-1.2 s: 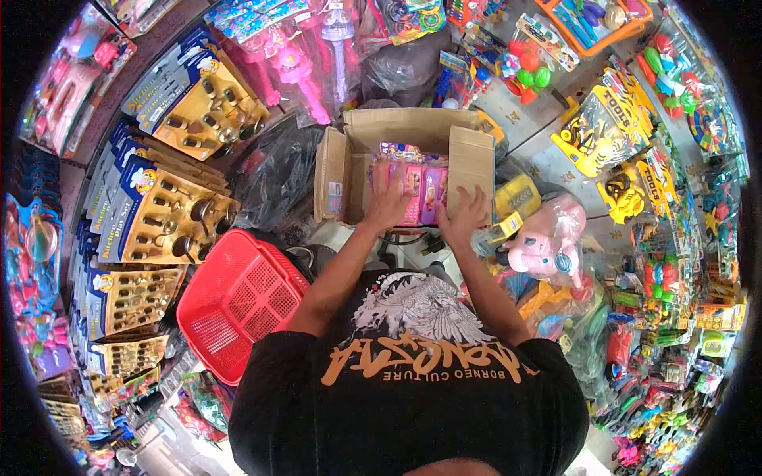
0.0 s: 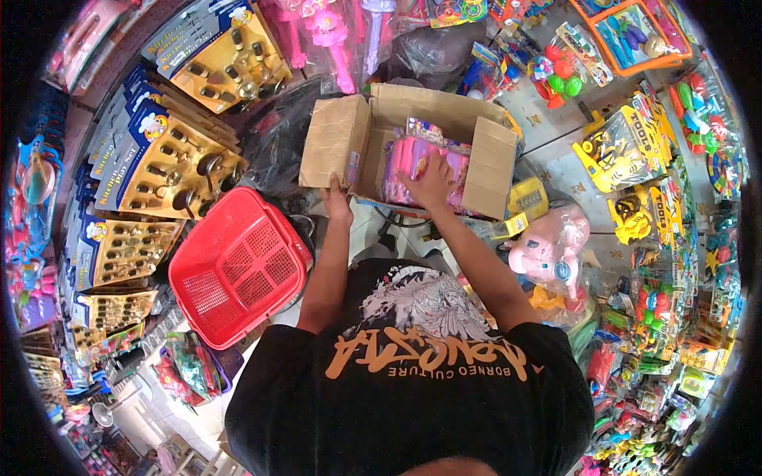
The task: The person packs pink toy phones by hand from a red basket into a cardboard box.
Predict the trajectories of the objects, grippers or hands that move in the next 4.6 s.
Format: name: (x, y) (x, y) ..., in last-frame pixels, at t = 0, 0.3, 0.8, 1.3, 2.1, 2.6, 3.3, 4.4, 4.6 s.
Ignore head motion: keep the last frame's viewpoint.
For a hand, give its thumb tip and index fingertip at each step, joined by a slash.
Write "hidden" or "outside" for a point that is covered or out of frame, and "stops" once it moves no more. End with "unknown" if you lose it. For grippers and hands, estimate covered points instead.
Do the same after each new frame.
brown cardboard box: (419, 155) (413, 153) (406, 155) (412, 152) (433, 153) (434, 152) (439, 149) (438, 161) (440, 161)
packaged pink toy phone: (438, 167) (422, 141) (363, 146) (376, 171) hidden hidden hidden hidden hidden
left hand: (333, 175)/(329, 172) (330, 179)/(327, 178) (332, 181)/(327, 178) (335, 174)/(324, 164) (392, 198)/(383, 168) (375, 121)/(352, 107) (389, 153)/(361, 130) (370, 149)/(359, 142) (353, 133)/(359, 143)
right hand: (401, 173)/(434, 148) (408, 159)/(432, 137) (364, 173)/(376, 148) (365, 171)/(372, 155) (463, 202)/(491, 186) (515, 121)/(511, 128) (491, 103)/(486, 106) (498, 156)/(492, 136) (499, 166)/(493, 144)

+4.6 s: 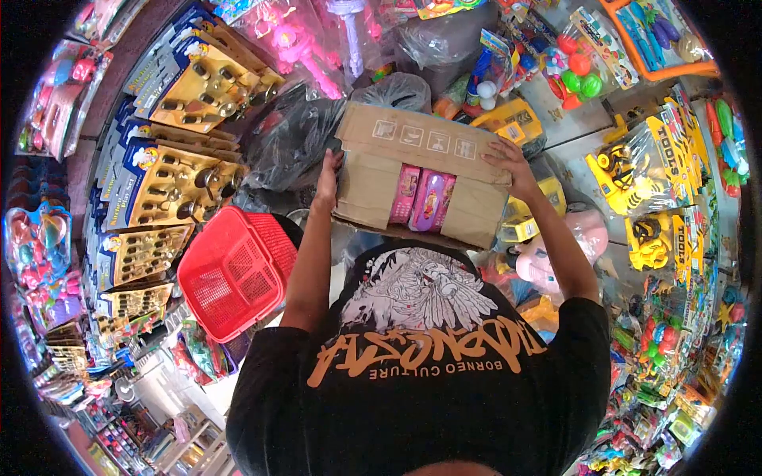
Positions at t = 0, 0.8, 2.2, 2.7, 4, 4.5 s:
brown cardboard box: (423, 176) (427, 181) (423, 175) (426, 174) (423, 210) (474, 290)
left hand: (329, 149)/(343, 153) (364, 157)/(356, 137) (353, 157)/(360, 140) (363, 154)/(364, 138) (363, 174)/(366, 167) (453, 222)/(456, 212)
right hand: (490, 182)/(483, 158) (485, 191)/(481, 164) (435, 186)/(441, 160) (488, 191)/(494, 193) (486, 238)/(489, 234) (499, 344)/(502, 332)

